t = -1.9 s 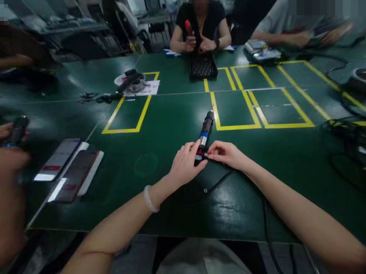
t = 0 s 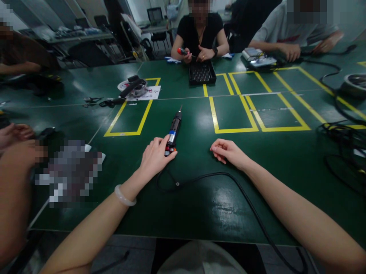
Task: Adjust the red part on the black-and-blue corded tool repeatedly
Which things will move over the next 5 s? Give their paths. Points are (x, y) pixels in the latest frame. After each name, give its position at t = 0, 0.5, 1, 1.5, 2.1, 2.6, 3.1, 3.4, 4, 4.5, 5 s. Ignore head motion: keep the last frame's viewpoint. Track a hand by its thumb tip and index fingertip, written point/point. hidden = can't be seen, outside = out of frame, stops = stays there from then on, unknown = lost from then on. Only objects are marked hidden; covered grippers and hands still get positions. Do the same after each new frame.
black-and-blue corded electric screwdriver: (173, 134) (119, 121) (114, 119) (114, 119) (151, 129) (203, 139) stops
left hand: (175, 151)/(169, 137) (126, 132)/(115, 128) (125, 131)/(110, 127) (120, 126)/(112, 128) (155, 140)/(148, 134) (206, 159)/(201, 142) (203, 164)/(201, 143) (202, 164)/(200, 143) (208, 163)/(202, 143) (206, 160)/(202, 143) (205, 161)/(202, 141)
right hand: (210, 148)/(213, 151) (210, 150)/(211, 152) (209, 149)/(210, 152) (208, 150)/(210, 152) (209, 150)/(211, 153) (204, 156)/(204, 154) (207, 160)/(208, 159) (208, 160)/(207, 161) (206, 160)/(209, 159) (208, 158)/(208, 156) (215, 148)/(215, 151)

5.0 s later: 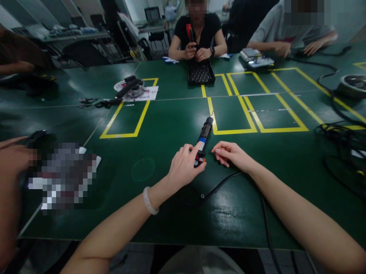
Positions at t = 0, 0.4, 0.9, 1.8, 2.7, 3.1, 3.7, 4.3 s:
black-and-blue corded electric screwdriver: (203, 140) (180, 137) (125, 124) (110, 120) (167, 133) (194, 137) (202, 140) (202, 140)
left hand: (204, 163)/(201, 143) (181, 157)/(178, 139) (133, 134)/(124, 128) (113, 127)/(108, 130) (172, 148)/(165, 139) (199, 155)/(193, 141) (205, 164)/(200, 145) (206, 164)/(200, 145)
right hand: (215, 151)/(214, 153) (215, 150)/(214, 153) (214, 150)/(213, 152) (213, 150)/(212, 153) (209, 153)/(212, 159) (206, 159)/(199, 149) (206, 161)/(208, 158) (204, 161)/(208, 159)

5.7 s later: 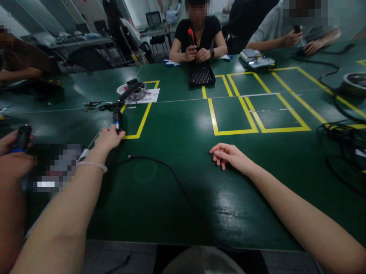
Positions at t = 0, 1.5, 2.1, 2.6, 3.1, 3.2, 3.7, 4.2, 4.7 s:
black-and-blue corded electric screwdriver: (117, 122) (167, 136) (201, 141) (200, 141) (200, 139) (199, 140) (200, 139) (195, 140) (153, 132)
left hand: (124, 132)/(115, 129) (169, 150)/(163, 142) (205, 165)/(199, 146) (203, 165)/(199, 145) (204, 164)/(198, 145) (205, 164)/(197, 145) (206, 161)/(197, 146) (197, 162)/(193, 144) (158, 146)/(150, 134)
right hand: (213, 152)/(210, 153) (209, 154)/(209, 157) (204, 160)/(205, 159) (205, 161)/(205, 158) (203, 161)/(205, 158) (202, 162)/(205, 159) (204, 159)/(203, 161) (213, 150)/(209, 151) (213, 151)/(210, 153)

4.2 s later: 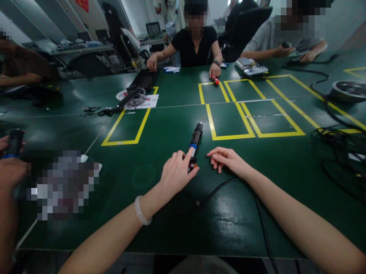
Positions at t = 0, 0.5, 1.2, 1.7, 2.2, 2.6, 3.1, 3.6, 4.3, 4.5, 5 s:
black-and-blue corded electric screwdriver: (194, 145) (152, 137) (113, 126) (112, 128) (116, 129) (141, 134) (189, 144) (200, 148) stops
left hand: (196, 167)/(192, 149) (157, 152)/(149, 140) (119, 138)/(108, 135) (118, 136)/(107, 137) (122, 135)/(113, 137) (146, 145)/(138, 141) (194, 164)/(188, 151) (206, 176)/(199, 153) stops
right hand: (212, 156)/(208, 157) (212, 157)/(208, 158) (212, 156)/(209, 157) (211, 156)/(208, 158) (210, 157)/(208, 159) (210, 158)/(206, 159) (203, 167)/(198, 162) (205, 160)/(210, 165) (205, 170)/(205, 168) stops

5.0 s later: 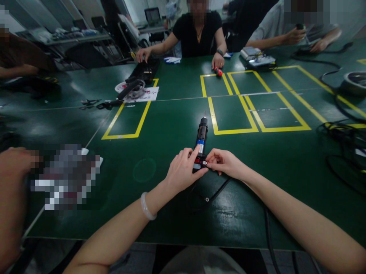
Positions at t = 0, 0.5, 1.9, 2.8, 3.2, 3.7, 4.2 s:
black-and-blue corded electric screwdriver: (201, 142) (201, 141) (129, 125) (116, 120) (120, 122) (160, 134) (206, 143)
left hand: (206, 168)/(200, 147) (208, 167)/(200, 146) (138, 134)/(128, 127) (122, 128)/(112, 128) (125, 132)/(117, 132) (163, 148)/(157, 144) (204, 165)/(201, 149)
right hand: (205, 166)/(208, 162) (206, 164)/(208, 162) (216, 149)/(214, 150) (215, 149)/(213, 151) (214, 149)/(212, 152) (211, 150)/(215, 157) (206, 164)/(203, 162)

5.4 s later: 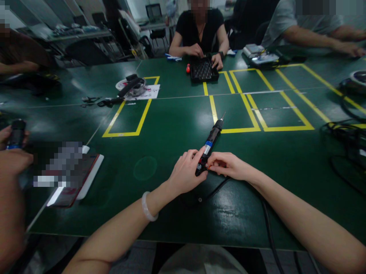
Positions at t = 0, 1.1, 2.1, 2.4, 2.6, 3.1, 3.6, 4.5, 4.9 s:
black-and-blue corded electric screwdriver: (209, 145) (208, 143) (115, 120) (114, 119) (114, 119) (113, 120) (152, 128) (205, 138) (204, 139)
left hand: (205, 171)/(207, 148) (207, 168)/(206, 147) (126, 129)/(114, 125) (127, 129)/(113, 125) (126, 129)/(110, 125) (119, 126)/(111, 130) (157, 139)/(150, 136) (208, 164)/(202, 143) (208, 163)/(202, 143)
right hand: (210, 169)/(210, 169) (216, 152)/(220, 154) (215, 152)/(216, 154) (214, 153)/(215, 154) (214, 153)/(216, 154) (213, 152)/(215, 154) (213, 151)/(215, 154) (209, 152)/(212, 155) (209, 161)/(209, 158)

